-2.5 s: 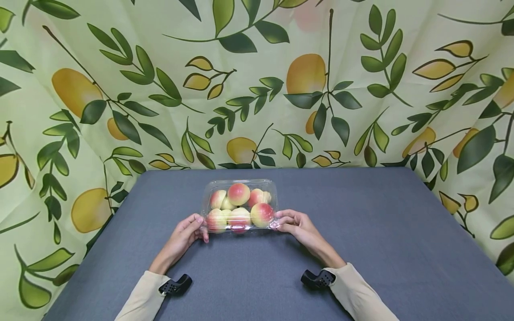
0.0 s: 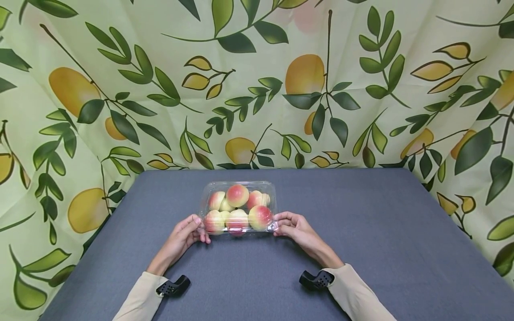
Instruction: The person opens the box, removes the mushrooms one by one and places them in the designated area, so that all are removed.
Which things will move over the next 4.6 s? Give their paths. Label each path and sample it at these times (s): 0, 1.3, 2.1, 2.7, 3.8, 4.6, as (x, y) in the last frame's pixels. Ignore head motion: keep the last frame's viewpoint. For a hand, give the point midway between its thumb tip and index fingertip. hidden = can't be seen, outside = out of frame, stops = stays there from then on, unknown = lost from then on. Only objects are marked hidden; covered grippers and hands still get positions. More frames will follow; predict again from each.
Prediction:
left hand: (201, 227) (201, 223) (198, 219) (205, 218) stops
right hand: (277, 227) (277, 213) (275, 203) (278, 188) (274, 178) (271, 191)

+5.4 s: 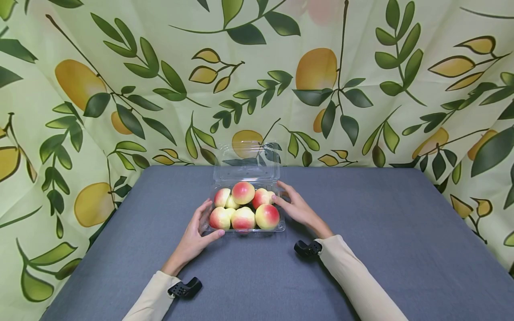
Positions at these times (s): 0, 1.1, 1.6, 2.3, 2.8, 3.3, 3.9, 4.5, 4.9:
red and cream mushroom: (267, 217) (267, 217) (267, 217) (267, 217) (267, 217) (267, 215) (267, 215) (268, 212) (274, 206)
right hand: (277, 190) (277, 204) (273, 208) (265, 217) (264, 216) (264, 214) (264, 216) (266, 211) (274, 203)

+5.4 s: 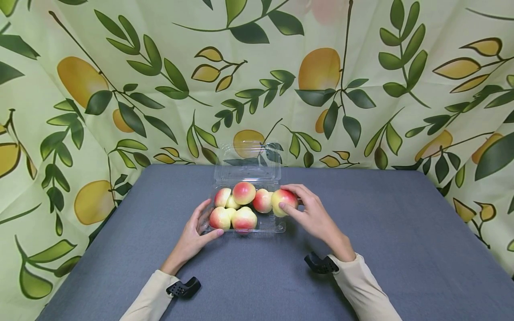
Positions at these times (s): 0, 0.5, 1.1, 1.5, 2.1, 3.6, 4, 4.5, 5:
red and cream mushroom: (284, 202) (286, 202) (288, 200) (292, 198) (305, 195) (315, 201) stops
right hand: (283, 197) (283, 198) (288, 200) (293, 198) (306, 195) (319, 198) stops

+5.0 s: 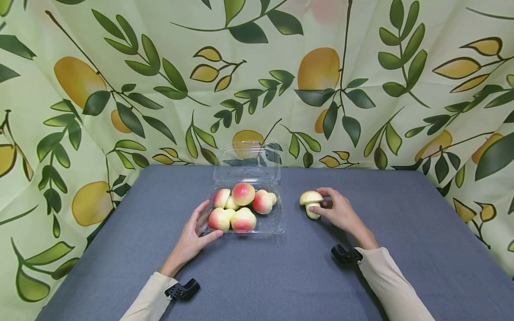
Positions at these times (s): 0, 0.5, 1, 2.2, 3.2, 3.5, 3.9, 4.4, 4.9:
right hand: (317, 200) (318, 199) (313, 194) (286, 194) (263, 197) (256, 198) (251, 199) (250, 198) (246, 197)

